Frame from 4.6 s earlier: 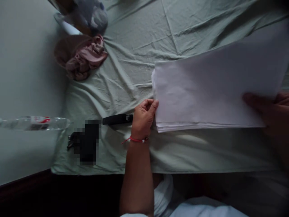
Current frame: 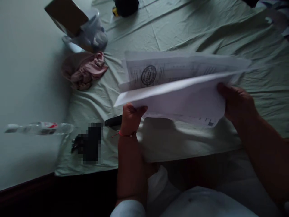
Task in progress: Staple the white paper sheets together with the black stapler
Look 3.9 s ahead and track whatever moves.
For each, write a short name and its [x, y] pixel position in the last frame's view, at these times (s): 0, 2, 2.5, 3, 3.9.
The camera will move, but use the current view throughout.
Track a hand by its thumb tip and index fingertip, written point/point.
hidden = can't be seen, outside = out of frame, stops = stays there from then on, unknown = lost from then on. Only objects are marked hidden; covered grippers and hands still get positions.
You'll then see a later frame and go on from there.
stack of white paper sheets: [181, 90] [182, 87] [185, 93] [185, 97] [180, 87]
left hand: [148, 107]/[145, 104] [148, 111]/[140, 103] [148, 113]/[142, 111] [147, 111]/[140, 106] [147, 108]/[141, 100]
right hand: [217, 85]/[216, 92] [202, 101]/[208, 93] [199, 102]/[204, 94] [199, 100]/[203, 97] [201, 101]/[199, 96]

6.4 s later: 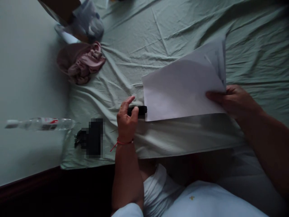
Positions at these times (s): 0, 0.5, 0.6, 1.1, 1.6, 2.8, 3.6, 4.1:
stack of white paper sheets: [185, 86] [187, 83] [186, 84] [184, 85] [189, 81] [198, 70] stops
black stapler: [134, 111] [142, 111] [142, 111] [145, 111] [126, 111] [122, 112] stops
left hand: [137, 107]/[137, 96] [139, 102]/[139, 96] [140, 102]/[140, 96] [144, 105]/[141, 98] [129, 103]/[125, 96] [159, 101]/[153, 108] [153, 97]/[150, 108] unknown
right hand: [204, 95]/[208, 98] [205, 93]/[208, 96] [205, 93]/[207, 95] [204, 94]/[208, 98] [212, 91]/[215, 90] [224, 79]/[228, 84] [223, 79]/[230, 83] [224, 79]/[229, 82]

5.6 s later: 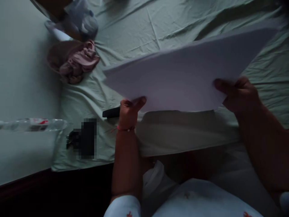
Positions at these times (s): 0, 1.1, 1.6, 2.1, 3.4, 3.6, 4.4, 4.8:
stack of white paper sheets: [183, 77] [183, 88] [181, 81] [179, 75] [176, 79] [176, 80] [173, 87] [177, 86]
right hand: [215, 82]/[216, 81] [201, 100]/[203, 96] [199, 98]/[203, 93] [197, 100]/[198, 91] [198, 94]/[202, 94] [198, 94]/[202, 97] stops

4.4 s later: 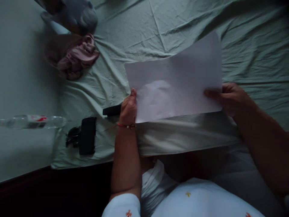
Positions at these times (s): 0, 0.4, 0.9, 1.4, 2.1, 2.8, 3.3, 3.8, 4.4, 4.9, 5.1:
stack of white paper sheets: [177, 84] [181, 84] [182, 83] [181, 83] [181, 84] [183, 83] [183, 81] [182, 83] [188, 77] [185, 76] [184, 79]
black stapler: [113, 110] [118, 110] [123, 109] [132, 108] [136, 108] [141, 107] [144, 109] [141, 107] [119, 109] [113, 112] [113, 112]
left hand: [133, 87]/[136, 101] [114, 90]/[125, 95] [118, 99]/[120, 103] [128, 96]/[128, 102] [132, 96]/[132, 104] [134, 93]/[137, 96] [139, 98]/[137, 94] [132, 96]/[136, 95] [127, 103]/[120, 98] [145, 97]/[141, 101] [145, 94]/[140, 105]
right hand: [204, 93]/[205, 94] [203, 93]/[204, 95] [203, 90]/[206, 91] [201, 93]/[205, 93] [201, 94]/[204, 94] [202, 92]/[205, 92] [203, 91]/[205, 91] [202, 90]/[204, 91] [207, 88]/[210, 90] [212, 84]/[213, 84] [214, 83]/[213, 84]

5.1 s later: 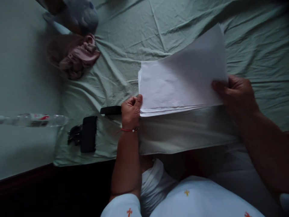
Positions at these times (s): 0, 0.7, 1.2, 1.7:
stack of white paper sheets: [183, 78] [195, 91] [208, 79] [197, 83]
left hand: [144, 93]/[139, 105] [155, 98]/[150, 109] [161, 106]/[155, 109] [153, 99]/[148, 109]
right hand: [212, 83]/[211, 84] [225, 96]/[221, 100] [240, 92]/[236, 93] [229, 94]/[225, 99]

